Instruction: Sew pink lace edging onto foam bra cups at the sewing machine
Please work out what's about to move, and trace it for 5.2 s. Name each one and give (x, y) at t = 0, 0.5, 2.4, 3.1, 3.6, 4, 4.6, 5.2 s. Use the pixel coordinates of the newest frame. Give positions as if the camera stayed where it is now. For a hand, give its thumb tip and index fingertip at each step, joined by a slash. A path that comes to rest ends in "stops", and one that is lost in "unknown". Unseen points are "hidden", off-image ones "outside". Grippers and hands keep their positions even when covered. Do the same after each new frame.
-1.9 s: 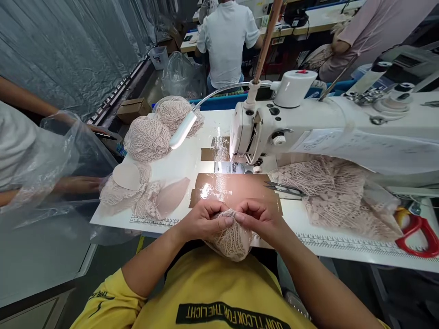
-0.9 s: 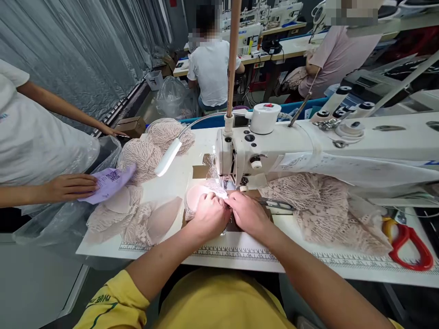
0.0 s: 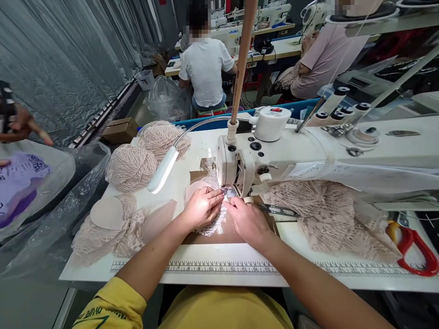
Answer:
pink lace-covered foam bra cup: (204, 206) (203, 199) (150, 217) stops
pink lace-covered foam bra cup: (145, 228) (145, 228) (226, 301) (232, 266) (228, 267) (219, 259) (220, 263) (218, 270)
left hand: (221, 204)/(226, 197) (218, 201)/(223, 190) (212, 289)/(228, 243) (190, 254)/(186, 224) (207, 276)/(209, 271) (203, 265)/(205, 262) (203, 279)/(199, 231) (215, 267)/(215, 254)

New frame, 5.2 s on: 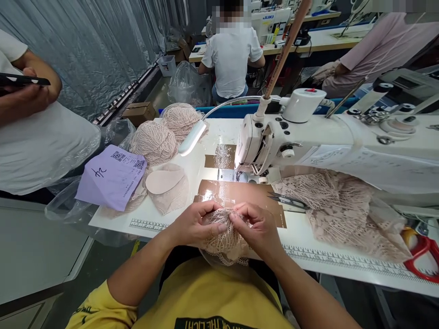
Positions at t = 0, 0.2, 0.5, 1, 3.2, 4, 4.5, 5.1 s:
pink lace-covered foam bra cup: (225, 238) (224, 237) (226, 236) (225, 229) (215, 187) (218, 180) (216, 178) (222, 211)
left hand: (227, 228)/(226, 221) (228, 218)/(226, 219) (230, 216)/(228, 220) (213, 193)/(213, 195) unknown
right hand: (232, 214)/(238, 224) (234, 213)/(239, 224) (235, 213)/(242, 223) (245, 200)/(245, 205) (246, 196)/(237, 193) (247, 191)/(237, 185) (249, 194)/(237, 187) (250, 193)/(240, 191)

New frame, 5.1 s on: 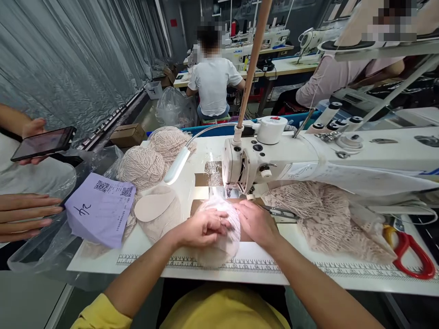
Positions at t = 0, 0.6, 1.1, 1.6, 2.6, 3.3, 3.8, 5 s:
pink lace-covered foam bra cup: (216, 233) (223, 239) (217, 230) (217, 221) (213, 216) (210, 218) (210, 216) (205, 197)
left hand: (216, 233)/(227, 235) (226, 217)/(231, 206) (223, 209)/(230, 199) (222, 211)/(228, 208) (225, 218)/(224, 223) (225, 227)/(236, 222) (225, 224)/(236, 216) (223, 206)/(230, 203)
right hand: (241, 210)/(231, 208) (242, 212)/(232, 210) (239, 209)/(231, 205) (244, 208)/(233, 206) (251, 227)/(240, 222) (251, 232)/(237, 227) (251, 228)/(237, 221) (241, 213)/(230, 206)

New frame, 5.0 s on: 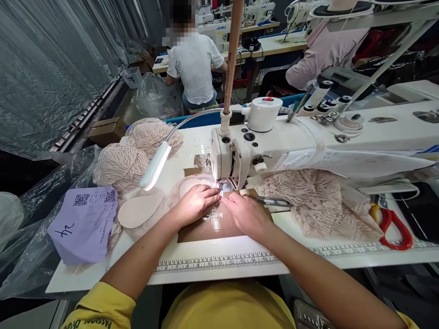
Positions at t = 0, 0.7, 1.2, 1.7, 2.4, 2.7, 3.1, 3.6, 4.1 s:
pink lace-covered foam bra cup: (196, 194) (194, 188) (195, 187) (191, 190) (212, 224) (209, 230) (216, 249) stops
black thread snips: (273, 202) (273, 202) (273, 202) (273, 202) (273, 202) (262, 199) (267, 204) (233, 221) (231, 218)
left hand: (215, 202)/(223, 197) (211, 193)/(220, 188) (207, 193)/(213, 186) (206, 197)/(208, 189) (202, 196)/(200, 193) (203, 208)/(196, 208) (216, 222)/(209, 216) (215, 214)/(215, 217) (214, 215)/(219, 218)
right hand: (234, 207)/(223, 201) (235, 202)/(221, 196) (231, 202)/(220, 196) (228, 200)/(221, 196) (230, 199)/(222, 196) (257, 200)/(251, 194) (277, 208)/(264, 196) (229, 223)/(226, 205) (228, 221)/(225, 205)

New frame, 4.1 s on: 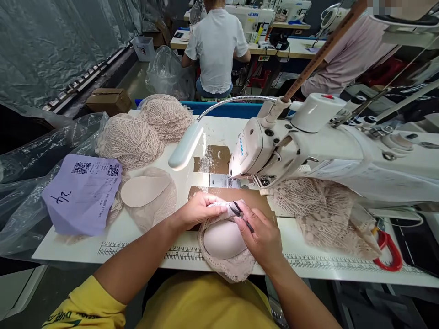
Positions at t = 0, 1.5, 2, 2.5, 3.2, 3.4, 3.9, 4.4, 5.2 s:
pink lace-covered foam bra cup: (226, 242) (227, 240) (228, 239) (228, 241) (233, 246) (230, 245) (229, 244) (230, 245) (236, 247)
black thread snips: (241, 215) (240, 215) (241, 214) (248, 230) (248, 230) (248, 229) (257, 225) (253, 218) (327, 273)
left hand: (228, 209)/(230, 212) (229, 208)/(227, 212) (231, 207)/(229, 212) (232, 210)/(227, 214) (234, 220)/(228, 219) (233, 224)/(225, 223) (233, 221)/(220, 220) (227, 222)/(222, 220) (215, 217)/(220, 217)
right hand: (238, 217)/(238, 200) (240, 217)/(239, 200) (240, 217)/(239, 201) (238, 236)/(238, 219) unknown

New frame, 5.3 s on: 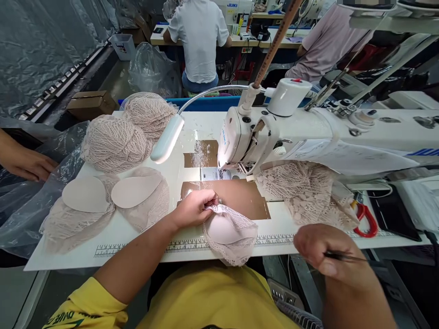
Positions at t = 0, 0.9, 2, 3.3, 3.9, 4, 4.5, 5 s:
pink lace-covered foam bra cup: (230, 234) (217, 218) (209, 208) (206, 199) (204, 198) (201, 196) (195, 195) (195, 197)
black thread snips: (341, 257) (288, 210) stops
left hand: (209, 209)/(215, 208) (212, 180)/(208, 179) (217, 191)/(222, 181) (208, 190)/(221, 181) (208, 190)/(221, 180) (209, 192)/(221, 185) (214, 195)/(210, 202) (211, 196)/(212, 199)
right hand: (305, 252)/(307, 260) (229, 242)/(223, 230) (231, 190)/(223, 188) (231, 188)/(223, 186) (231, 189)/(223, 188) (234, 189)/(224, 185) (235, 194)/(224, 189) (236, 211)/(224, 207)

